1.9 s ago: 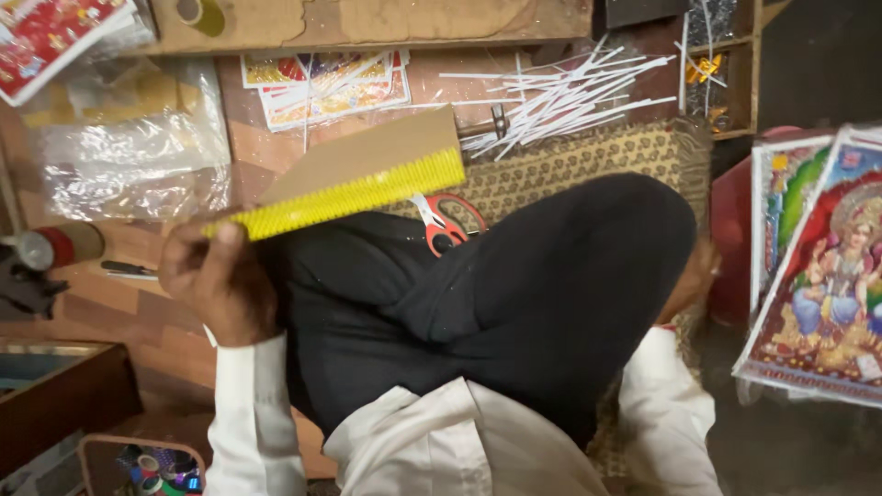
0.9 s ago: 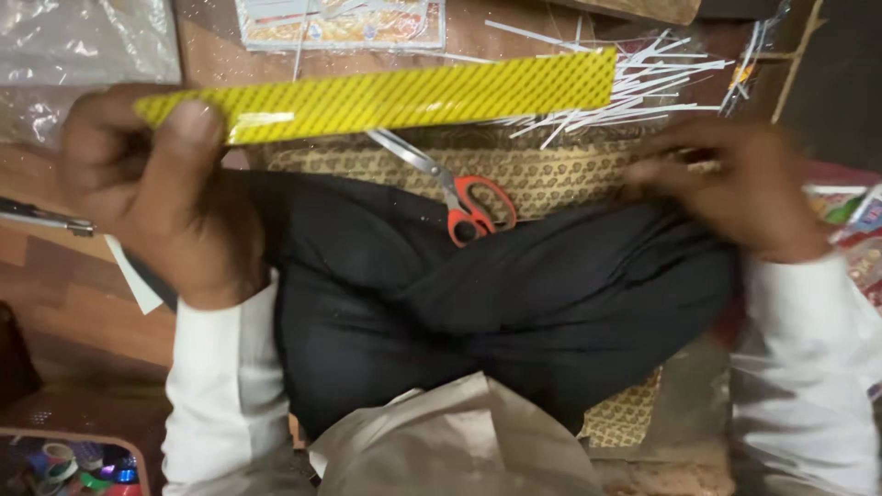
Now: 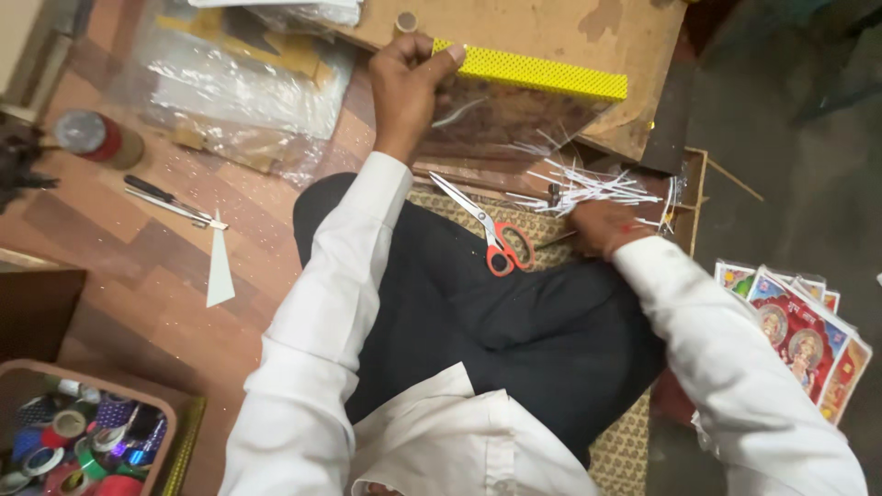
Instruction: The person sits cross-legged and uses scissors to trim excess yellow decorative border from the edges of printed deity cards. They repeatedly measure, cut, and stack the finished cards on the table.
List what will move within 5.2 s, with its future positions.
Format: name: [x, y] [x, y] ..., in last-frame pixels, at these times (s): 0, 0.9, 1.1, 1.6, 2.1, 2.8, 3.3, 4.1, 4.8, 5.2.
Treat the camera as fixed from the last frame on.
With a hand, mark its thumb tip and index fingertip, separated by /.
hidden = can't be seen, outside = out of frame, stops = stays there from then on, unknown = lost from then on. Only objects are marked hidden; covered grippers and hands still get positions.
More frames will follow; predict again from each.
cardboard-backed card with yellow dotted tape border: [513, 105] [507, 156] [509, 157] [510, 156] [515, 154] [517, 159] [515, 162] [513, 164] [517, 166] [515, 151]
slim metal cutter knife: [560, 240] [561, 198] [562, 201] [562, 197] [554, 195] [524, 220] [526, 218] [517, 224] [559, 208] hidden
left hand: [455, 49]/[439, 65] [447, 118]/[438, 123] [447, 120]/[441, 124] [449, 125]/[441, 132] [452, 130]/[443, 139] [453, 138]/[446, 145] [451, 141]/[442, 149] [450, 145]/[441, 153] [447, 149]/[439, 154] [446, 119]/[438, 133]
right hand: [579, 239]/[571, 228] [553, 219]/[567, 173] [555, 221]/[566, 175] [558, 219]/[563, 171] [545, 215]/[574, 160] [516, 232]/[541, 176] [516, 226]/[541, 167] [511, 232]/[535, 176] [556, 202]/[595, 155] [664, 323]/[672, 321]

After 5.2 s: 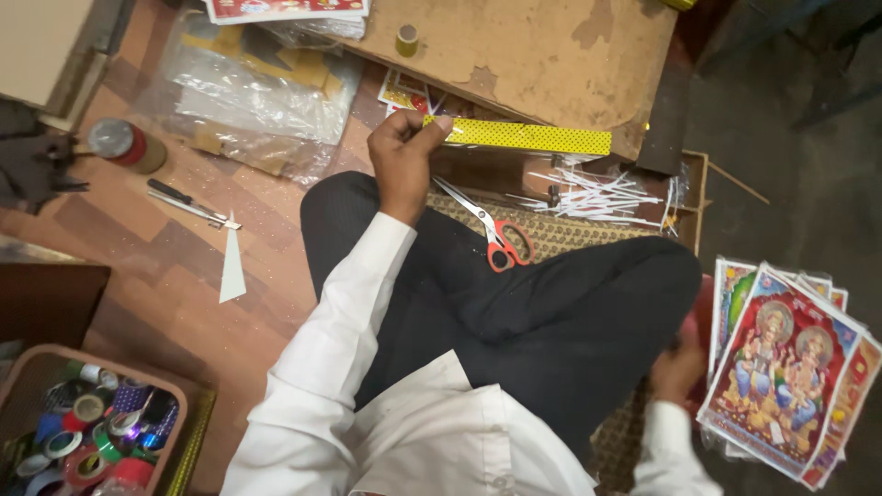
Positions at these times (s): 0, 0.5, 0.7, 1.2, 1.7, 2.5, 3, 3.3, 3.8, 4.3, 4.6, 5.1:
left hand: [444, 120]/[437, 133] [438, 103]/[429, 120] [437, 96]/[430, 110] [500, 129]/[505, 110] [450, 115]/[457, 101] [512, 122]/[502, 106] [513, 122]/[524, 91] [508, 116]/[528, 93] [508, 102]/[518, 73] [528, 89]/[524, 92] [523, 97]/[517, 98] [507, 67]/[508, 64]
right hand: [670, 324]/[679, 322] [543, 156]/[541, 136] [535, 133]/[536, 119] [532, 128]/[534, 117] [559, 129]/[564, 119] [481, 174]/[492, 178] [458, 198]/[485, 179] [459, 193]/[484, 177] [504, 160]/[513, 146] [536, 122]/[552, 96] [535, 127]/[536, 105] [531, 124]/[528, 105]

